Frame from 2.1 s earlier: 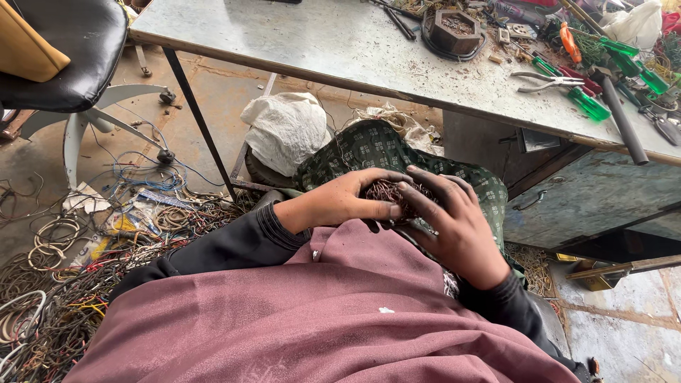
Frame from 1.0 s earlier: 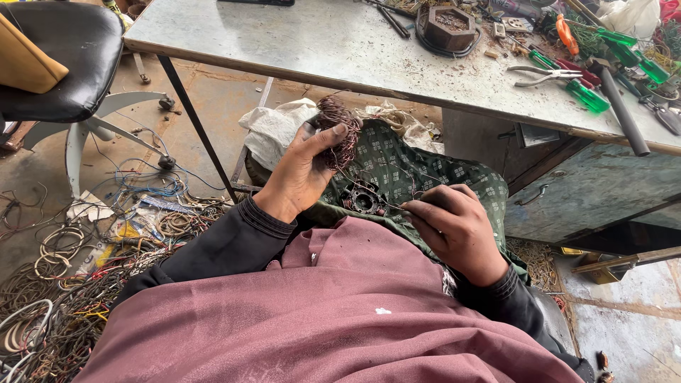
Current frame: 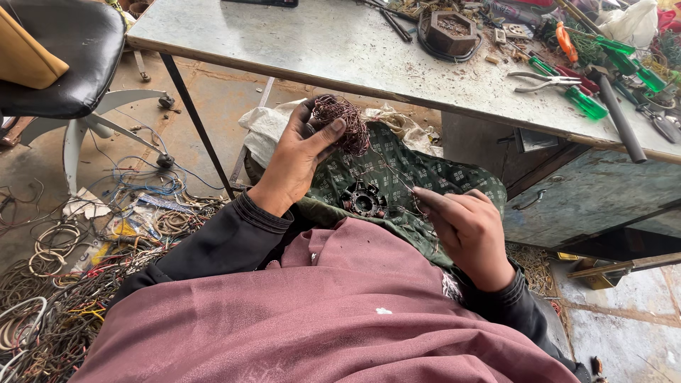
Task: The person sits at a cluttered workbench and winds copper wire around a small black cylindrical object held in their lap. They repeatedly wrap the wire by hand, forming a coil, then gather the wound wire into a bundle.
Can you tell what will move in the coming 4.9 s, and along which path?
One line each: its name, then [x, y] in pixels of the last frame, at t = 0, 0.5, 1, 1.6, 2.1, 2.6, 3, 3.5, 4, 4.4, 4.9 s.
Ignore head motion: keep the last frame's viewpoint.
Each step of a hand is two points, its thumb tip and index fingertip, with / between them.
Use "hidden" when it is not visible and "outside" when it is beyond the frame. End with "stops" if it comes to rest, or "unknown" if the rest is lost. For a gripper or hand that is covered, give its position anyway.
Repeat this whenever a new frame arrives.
tangled copper wire bundle: [339, 123] [367, 153] [387, 196] [386, 156] [405, 191] [402, 196] [397, 195] [390, 185] [371, 178] [339, 153] [349, 155]
left hand: [337, 125]/[330, 104] [337, 127]/[375, 136] [384, 216]/[397, 170] [381, 181]/[368, 133] [381, 173]/[392, 168] [398, 226]/[405, 175] [396, 224]/[402, 170] [380, 183]/[394, 166] [384, 185]/[370, 157] [347, 146]/[356, 138] [359, 164]/[363, 142]
right hand: [424, 209]/[415, 189] [415, 219]/[399, 199] [433, 200]/[435, 192] [409, 219]/[393, 206] [406, 224]/[433, 168] [411, 218]/[421, 181] [408, 214]/[417, 178] [412, 205]/[418, 187] [411, 205]/[408, 193] [416, 189]/[412, 178] [411, 207]/[400, 193]

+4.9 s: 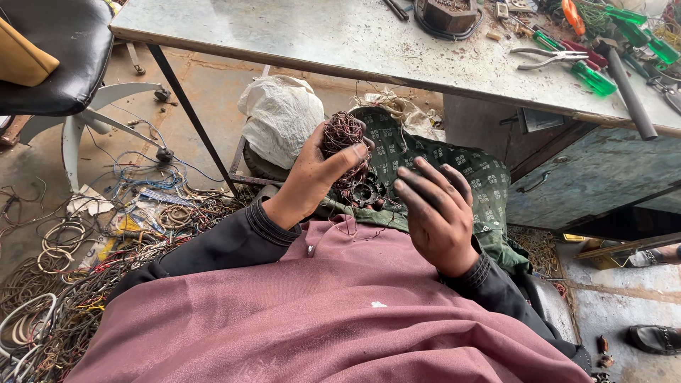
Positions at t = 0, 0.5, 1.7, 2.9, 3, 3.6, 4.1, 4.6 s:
tangled copper wire bundle: [345, 145] [380, 171] [515, 152] [454, 171] [452, 175] [471, 157] [395, 200] [449, 167]
left hand: [355, 153]/[359, 130] [393, 189]/[386, 149] [338, 126]/[350, 104] [379, 183]/[383, 140] [404, 219]/[406, 151] [381, 180]/[385, 174] [371, 159]/[358, 158] [398, 212]/[401, 164]
right hand: [410, 196]/[398, 182] [372, 235]/[408, 163] [495, 172]/[518, 141] [434, 185]/[471, 155] [433, 188]/[471, 154] [476, 167]/[492, 143] [394, 223]/[394, 185] [433, 176]/[469, 154]

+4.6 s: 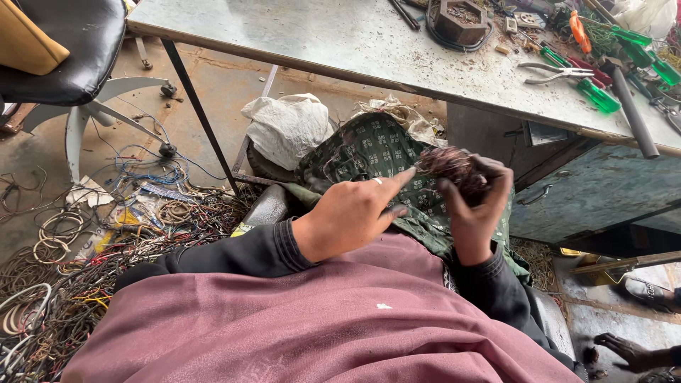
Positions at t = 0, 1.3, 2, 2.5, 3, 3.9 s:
tangled copper wire bundle: [454, 172] [409, 206] [425, 181] [413, 185] [424, 182] [434, 178]
left hand: [403, 214]/[408, 167] [367, 174]/[368, 180] [371, 179]/[377, 187] [367, 151]/[362, 143] [372, 169]/[377, 135] [370, 163]/[382, 154]
right hand: [438, 181]/[475, 161] [403, 220]/[409, 187] [411, 193]/[442, 176] [402, 201]/[429, 177] [411, 199]/[441, 175] [421, 191]/[452, 164]

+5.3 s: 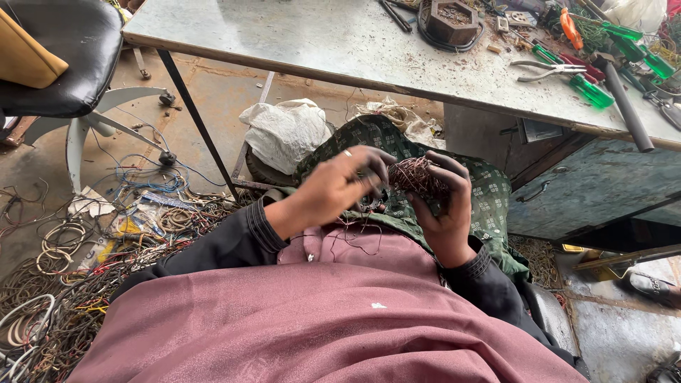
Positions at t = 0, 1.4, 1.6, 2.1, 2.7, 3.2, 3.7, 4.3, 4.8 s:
tangled copper wire bundle: [418, 177] [402, 190] [378, 150] [351, 125] [177, 38] [316, 97] [363, 138] [366, 171] [357, 147]
left hand: [380, 178]/[390, 170] [397, 208]/[404, 160] [392, 177]/[384, 130] [358, 140]/[339, 99] [161, 42]/[159, 18] [319, 111]/[310, 77] [366, 153]/[358, 117] [376, 191]/[375, 151] [352, 141]/[352, 123]
right hand: [407, 192]/[433, 167] [438, 167]/[449, 130] [427, 177]/[422, 150] [395, 192]/[394, 159] [411, 188]/[398, 173] [398, 207]/[402, 156] [396, 202]/[393, 174] [493, 174]/[484, 165] [428, 185]/[432, 159]

